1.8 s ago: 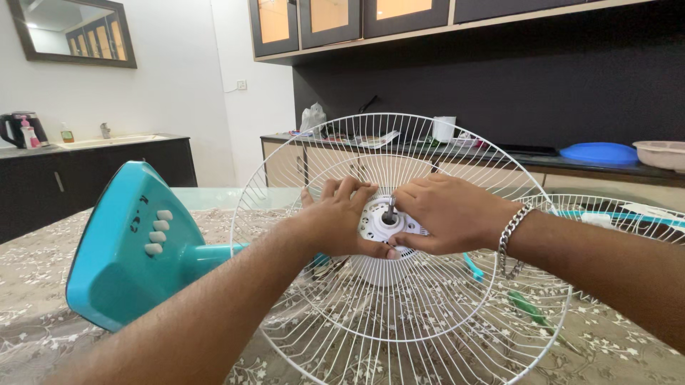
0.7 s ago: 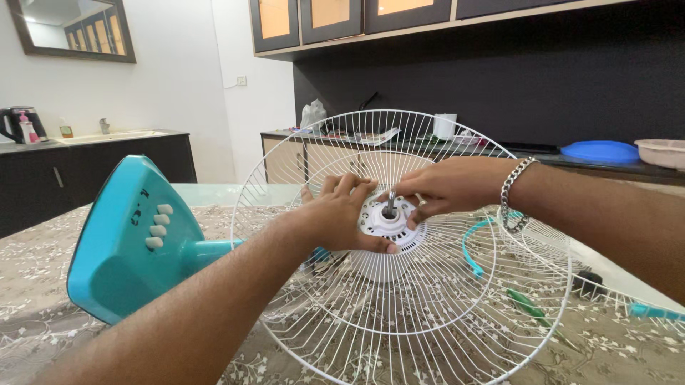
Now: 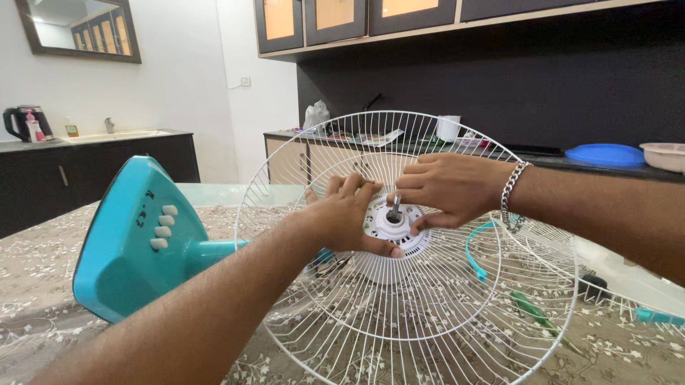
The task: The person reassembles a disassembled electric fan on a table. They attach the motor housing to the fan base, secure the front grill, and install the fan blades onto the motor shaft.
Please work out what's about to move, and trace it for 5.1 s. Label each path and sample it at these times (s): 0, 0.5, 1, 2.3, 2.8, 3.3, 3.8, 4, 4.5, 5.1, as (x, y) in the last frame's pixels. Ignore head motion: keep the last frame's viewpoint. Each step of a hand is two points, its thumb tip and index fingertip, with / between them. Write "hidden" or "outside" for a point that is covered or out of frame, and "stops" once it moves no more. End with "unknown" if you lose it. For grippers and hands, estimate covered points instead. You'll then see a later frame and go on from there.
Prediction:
teal fan base with motor: (153, 241) (153, 241) (153, 241) (151, 250) (151, 248) (147, 238) (155, 283) (148, 282) (160, 242) (157, 232)
white plastic lock nut: (394, 218) (395, 222) (389, 222) (393, 231) (399, 235) (397, 232) (396, 223) (394, 222) (390, 227) (390, 228)
left hand: (398, 263)/(374, 187) (400, 265)/(375, 187) (395, 265)/(371, 188) (393, 262)/(390, 214) (389, 262)/(403, 218) (386, 261)/(403, 222) (424, 248)/(386, 204) (422, 231)/(388, 203) (401, 252)/(398, 221) (381, 255)/(401, 210)
right hand: (412, 233)/(402, 203) (408, 244)/(411, 215) (391, 243)/(409, 218) (398, 228)/(387, 222) (407, 231)/(395, 227) (404, 230)/(393, 225) (399, 212)/(392, 205) (401, 212)/(394, 206) (396, 221)/(389, 211) (395, 223)/(391, 216)

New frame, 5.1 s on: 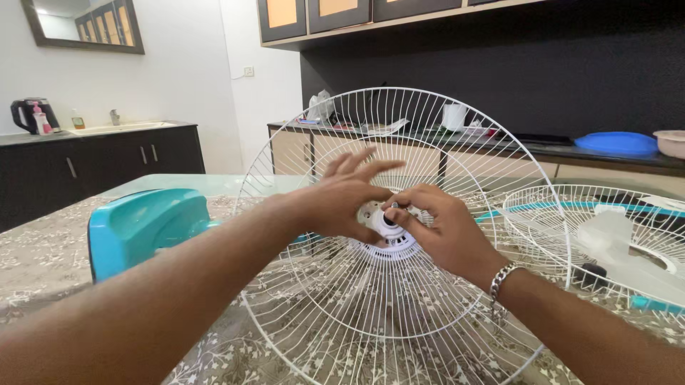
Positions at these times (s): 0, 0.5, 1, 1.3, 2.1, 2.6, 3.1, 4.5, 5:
teal fan base with motor: (155, 227) (156, 239) (157, 263) (149, 275) stops
translucent three-blade fan propeller: (610, 248) (610, 248) (610, 248) (610, 248) (627, 213) (587, 71) (418, 197) (395, 206) (397, 209)
black blade cap: (590, 275) (590, 275) (590, 275) (590, 275) (590, 275) (590, 275) hidden (598, 260) (442, 163)
left hand: (379, 249)/(400, 204) (240, 178)/(247, 181) (243, 177)/(257, 178) (246, 180)/(259, 181) (261, 170)/(237, 150) (325, 112)/(363, 144) (390, 171)/(396, 167) (361, 193)/(341, 233) (374, 194)/(361, 155)
right hand: (393, 218)/(389, 210) (538, 225)/(542, 239) (535, 225)/(516, 250) (583, 221)/(580, 250) (643, 218)/(661, 230) (612, 116)/(630, 105) (463, 197)/(471, 193) (599, 268)/(597, 257) (448, 185)/(448, 155)

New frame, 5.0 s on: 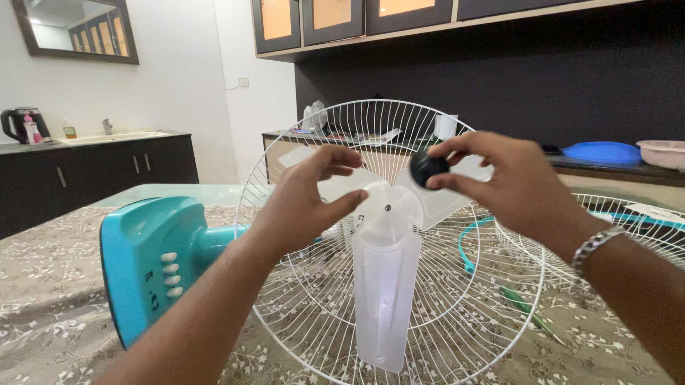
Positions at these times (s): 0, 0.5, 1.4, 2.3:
black blade cap: (428, 169) (386, 207) stops
left hand: (365, 196)/(354, 161) (385, 218)/(383, 171) (403, 214)/(376, 190) (389, 223)/(382, 201)
right hand: (433, 189)/(433, 161) (394, 226)/(385, 202) (487, 328)/(470, 295) (457, 277)/(446, 251)

